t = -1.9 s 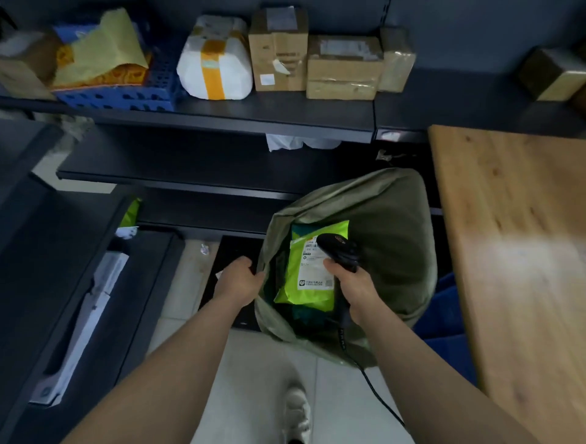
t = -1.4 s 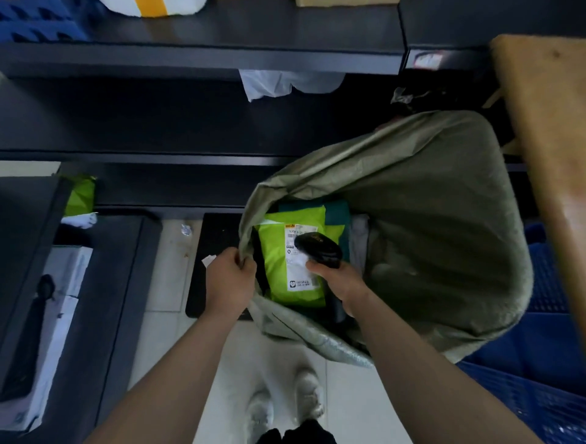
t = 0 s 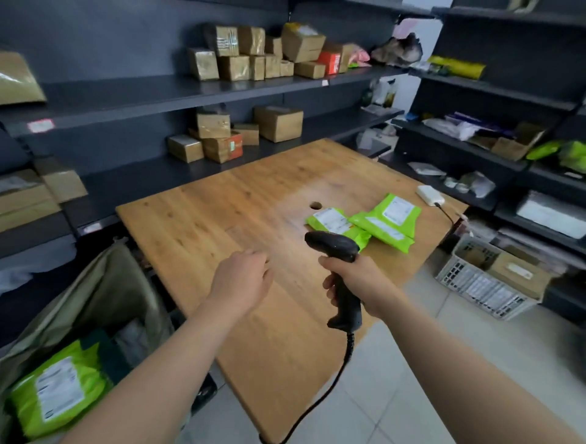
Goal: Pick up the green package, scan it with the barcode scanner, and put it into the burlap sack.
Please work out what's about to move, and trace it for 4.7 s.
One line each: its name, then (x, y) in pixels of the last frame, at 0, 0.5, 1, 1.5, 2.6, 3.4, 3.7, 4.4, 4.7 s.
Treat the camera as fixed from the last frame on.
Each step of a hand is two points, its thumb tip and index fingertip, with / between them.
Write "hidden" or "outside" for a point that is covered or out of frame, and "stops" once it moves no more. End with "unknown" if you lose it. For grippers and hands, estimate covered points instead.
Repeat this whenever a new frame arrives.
black barcode scanner: (342, 273) (388, 221) (360, 217) (350, 219) (263, 209) (274, 253) (274, 250) (277, 253) (281, 251)
green package with white label: (335, 224) (335, 224) (335, 226) (323, 224) (216, 229) (191, 248) (195, 248) (197, 253) (192, 255)
left hand: (272, 261)/(267, 258) (334, 224)/(328, 225) (329, 230)/(321, 229) (321, 236)/(317, 230) (213, 246)/(202, 251) (165, 244)/(161, 236) (169, 239)/(167, 231) (170, 242)/(167, 235) (168, 244)/(163, 237)
right hand: (319, 262)/(324, 268) (372, 209)/(377, 217) (349, 210)/(355, 216) (340, 213)/(342, 217) (252, 202)/(245, 207) (248, 253)/(260, 260) (251, 251)/(263, 260) (254, 256)/(267, 264) (258, 254)/(273, 263)

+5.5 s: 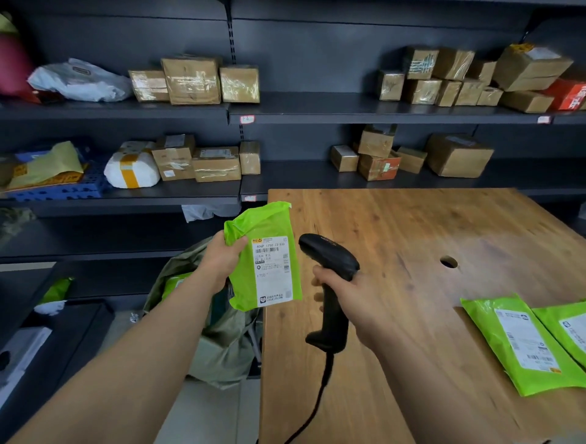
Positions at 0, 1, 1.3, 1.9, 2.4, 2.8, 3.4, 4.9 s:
black barcode scanner: (334, 286) (202, 275) (218, 286) (229, 296) (214, 281) (219, 315) outside (562, 332)
green package with white label: (265, 257) (181, 274) (204, 281) (219, 284) (194, 280) hidden hidden hidden
green package with white label: (522, 343) (522, 343) (522, 343) (522, 343) (522, 343) (522, 343) (522, 343) (496, 347)
olive green burlap sack: (209, 311) (209, 269) (233, 278) (248, 281) (216, 281) stops
left hand: (246, 236)/(243, 235) (149, 280)/(146, 280) (167, 289)/(163, 291) (194, 297)/(185, 294) (173, 278)/(168, 276) (186, 286)/(186, 286) (433, 366)/(427, 353) (479, 331)/(454, 303)
right hand: (312, 268)/(313, 279) (192, 274)/(194, 279) (212, 287)/(212, 289) (220, 293)/(223, 297) (204, 282)/(207, 289) (208, 318)/(206, 327) outside (537, 319)/(539, 324)

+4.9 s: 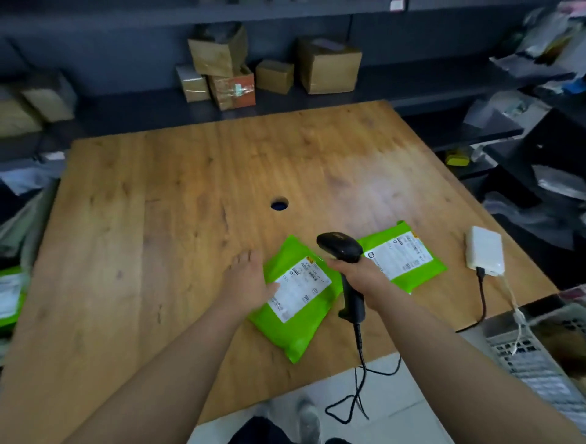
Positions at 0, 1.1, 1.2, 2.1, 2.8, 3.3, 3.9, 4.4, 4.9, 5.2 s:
black barcode scanner: (348, 270) (352, 211) (354, 213) (326, 211) outside outside outside (13, 283) outside outside
green package with white label: (296, 295) (253, 196) (252, 197) (237, 203) outside outside outside (21, 290) (2, 291) (3, 282)
olive green burlap sack: (23, 256) (23, 256) (23, 256) (23, 256) (23, 256) (23, 256) (7, 266) (69, 261) (43, 260) outside
left hand: (276, 283)/(258, 256) (251, 218)/(233, 197) (251, 219)/(234, 199) (228, 222)/(215, 206) outside outside outside outside outside outside
right hand: (326, 261)/(331, 265) (320, 206)/(336, 220) (322, 207)/(339, 222) (294, 201)/(294, 205) outside outside outside outside/(8, 290) outside outside

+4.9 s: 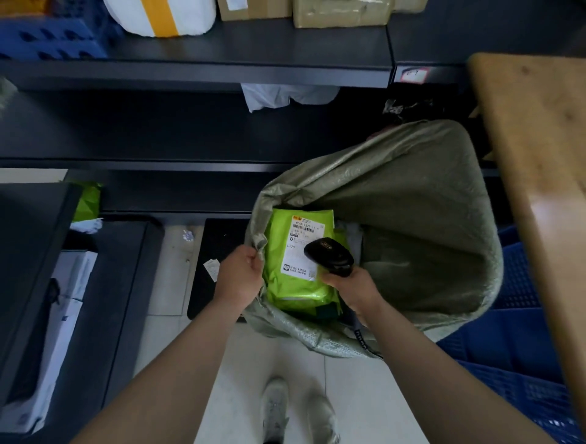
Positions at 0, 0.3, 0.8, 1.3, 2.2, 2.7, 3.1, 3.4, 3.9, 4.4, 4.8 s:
black barcode scanner: (334, 267) (385, 296) outside hidden hidden outside hidden hidden hidden hidden hidden
olive green burlap sack: (375, 238) (355, 272) stops
left hand: (256, 254)/(257, 258) (286, 280)/(284, 272) outside unknown
right hand: (318, 276)/(324, 276) (359, 295)/(364, 293) outside unknown

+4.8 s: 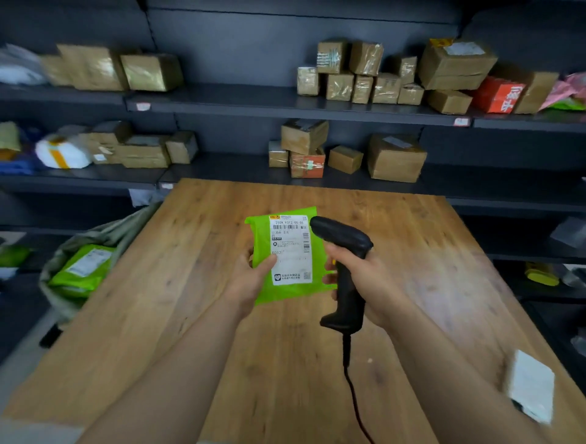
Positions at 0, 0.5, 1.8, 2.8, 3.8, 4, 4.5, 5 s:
black barcode scanner: (346, 268) (39, 303) (86, 249) (74, 251) outside outside (63, 267) (92, 277)
green package with white label: (288, 254) (10, 299) (73, 256) (119, 269) stops
olive green burlap sack: (92, 261) (92, 261) (112, 255) (123, 271) (123, 271) (123, 271) (127, 266) (135, 263)
left hand: (277, 257)/(268, 246) outside (48, 253)/(49, 254) (23, 251)/(24, 255) outside outside (33, 266)/(27, 267) (35, 250)/(37, 257)
right hand: (326, 247)/(326, 247) (5, 287)/(14, 300) (76, 247)/(82, 249) (66, 249)/(65, 251) outside outside (54, 267)/(56, 270) (85, 276)/(86, 283)

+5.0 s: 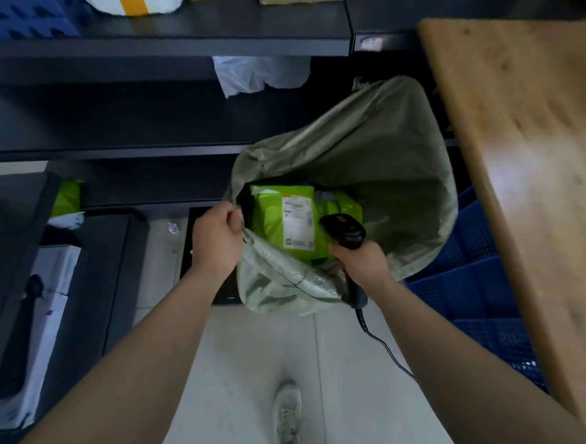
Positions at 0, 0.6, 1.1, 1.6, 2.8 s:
black barcode scanner: (347, 247) (368, 255) outside hidden outside
olive green burlap sack: (341, 201) (340, 203) (319, 218) stops
left hand: (230, 212)/(237, 223) (246, 245)/(244, 253) (445, 346)/(419, 323) unknown
right hand: (333, 246)/(338, 256) (346, 254)/(353, 261) (559, 413)/(551, 421) unknown

